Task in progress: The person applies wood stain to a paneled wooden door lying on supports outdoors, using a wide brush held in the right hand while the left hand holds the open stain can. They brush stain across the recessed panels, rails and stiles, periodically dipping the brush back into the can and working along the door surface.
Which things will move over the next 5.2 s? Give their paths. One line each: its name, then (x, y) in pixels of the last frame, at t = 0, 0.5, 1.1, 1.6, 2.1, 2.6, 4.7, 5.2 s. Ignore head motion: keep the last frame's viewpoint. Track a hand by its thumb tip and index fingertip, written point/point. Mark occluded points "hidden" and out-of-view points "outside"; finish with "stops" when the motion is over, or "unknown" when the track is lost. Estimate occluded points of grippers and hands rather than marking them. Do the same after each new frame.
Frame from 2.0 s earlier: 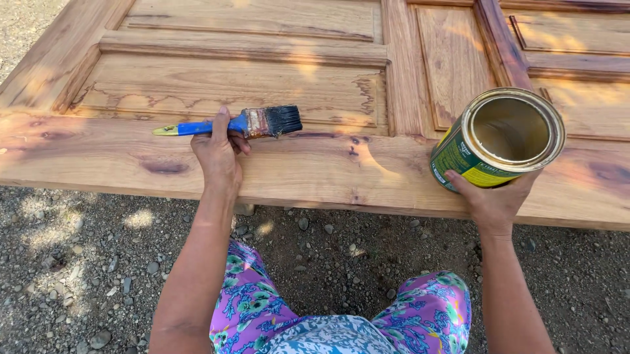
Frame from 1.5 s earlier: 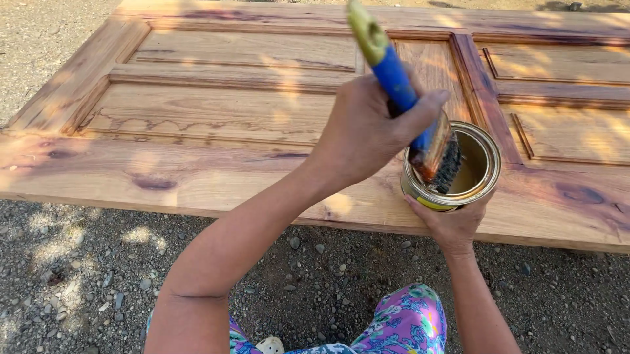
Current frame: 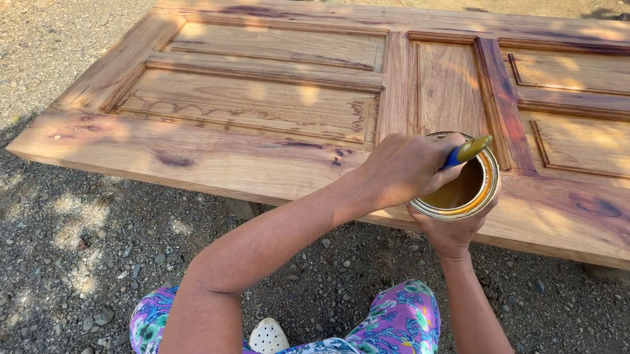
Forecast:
paintbrush with blue and yellow handle: (449, 159) (435, 132) (442, 122) (448, 98) (461, 73) (457, 80) hidden hidden
open green and yellow stain can: (454, 182) (451, 173) (428, 178) (434, 167) (447, 159) (443, 165) (436, 177) (478, 244)
left hand: (463, 170)/(462, 147) (461, 135)/(432, 142) (464, 114)/(458, 97) (468, 93)/(451, 90) (489, 70)/(463, 87) (478, 70)/(455, 91) unknown
right hand: (407, 202)/(484, 174) (400, 196)/(476, 174) (391, 201)/(459, 186) (399, 193)/(464, 174) (410, 180)/(474, 162) (406, 183)/(466, 169) (405, 205)/(469, 186) (474, 250)/(484, 241)

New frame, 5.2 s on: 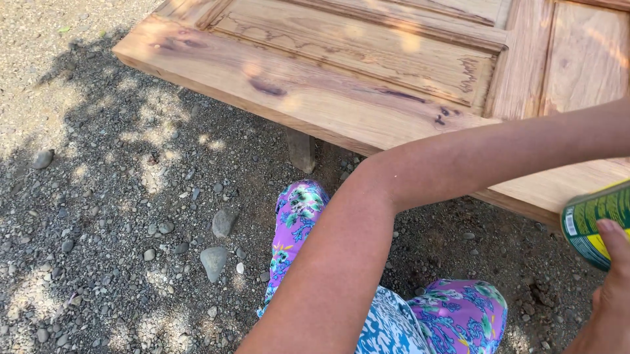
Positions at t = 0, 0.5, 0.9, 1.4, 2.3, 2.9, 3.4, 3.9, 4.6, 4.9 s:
paintbrush with blue and yellow handle: hidden (614, 299) (599, 298) (575, 283) (573, 283) (545, 263) (517, 233) (461, 177) (318, 107) (325, 107)
open green and yellow stain can: (602, 224) (576, 318) (540, 338) (531, 331) (523, 325) (519, 320) (509, 300) (485, 286) stops
right hand: (597, 230)/(610, 222) (549, 342)/outside (483, 326)/outside (479, 320)/(558, 349) (473, 316)/(553, 339) (469, 315)/(549, 336) (462, 296)/(543, 316) (445, 292)/(519, 282) (444, 290)/(515, 285) (446, 294)/(514, 286)

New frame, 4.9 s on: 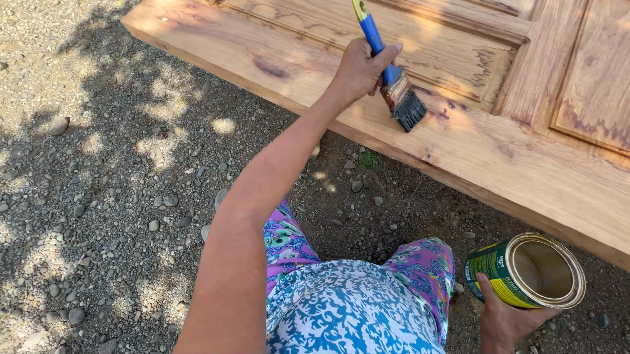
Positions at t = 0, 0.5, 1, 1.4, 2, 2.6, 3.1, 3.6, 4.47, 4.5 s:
paintbrush with blue and yellow handle: (389, 71) (298, 30) (590, 217) (275, 44) outside outside outside (498, 82) (404, 25) (426, 37)
open green and yellow stain can: (526, 273) (518, 286) (540, 302) (536, 301) (550, 301) (574, 323) (599, 350) (574, 335) (569, 326) (569, 326)
left hand: (400, 46)/(388, 71) (314, 23)/(301, 13) outside (288, 21)/(277, 39) outside outside outside (492, 84)/(481, 88) (419, 35)/(400, 40) (425, 41)/(407, 45)
right hand: (480, 278)/(559, 281) (478, 289)/(546, 287) (499, 300)/(574, 308) (496, 301)/(568, 313) (506, 296)/(581, 311) (530, 313)/(605, 343) (554, 329)/outside (533, 323)/outside (529, 315)/(602, 347) (528, 315)/(603, 345)

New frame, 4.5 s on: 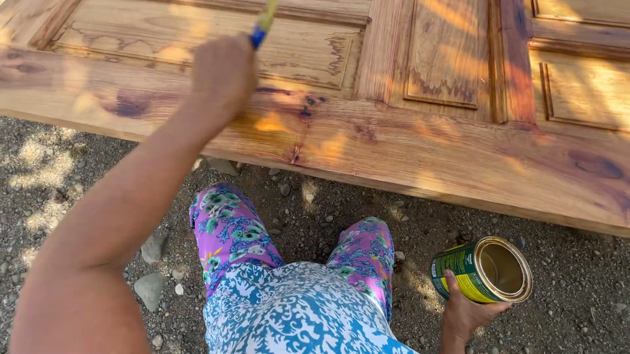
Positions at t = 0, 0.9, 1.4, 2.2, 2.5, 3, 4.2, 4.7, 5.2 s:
paintbrush with blue and yellow handle: (251, 49) (290, 72) (446, 119) (372, 98) (253, 102) (294, 143) hidden (48, 147) (236, 164)
open green and yellow stain can: (482, 271) (482, 275) (469, 277) (422, 270) (421, 274) (415, 264) (415, 275) (403, 259) hidden
left hand: (251, 53)/(237, 61) (291, 77)/(284, 80) (457, 114)/(453, 122) (384, 86)/(376, 103) (253, 80)/(251, 99) (292, 137)/(281, 139) (496, 199)/(482, 197) (64, 102)/(62, 112) (232, 157)/(233, 156)
right hand: (449, 273)/(511, 279) (449, 276)/(511, 283) (441, 278)/(493, 277) (394, 281)/(448, 274) (391, 281)/(448, 277) (384, 274)/(443, 267) (385, 275)/(438, 265) (381, 269)/(426, 255) unknown

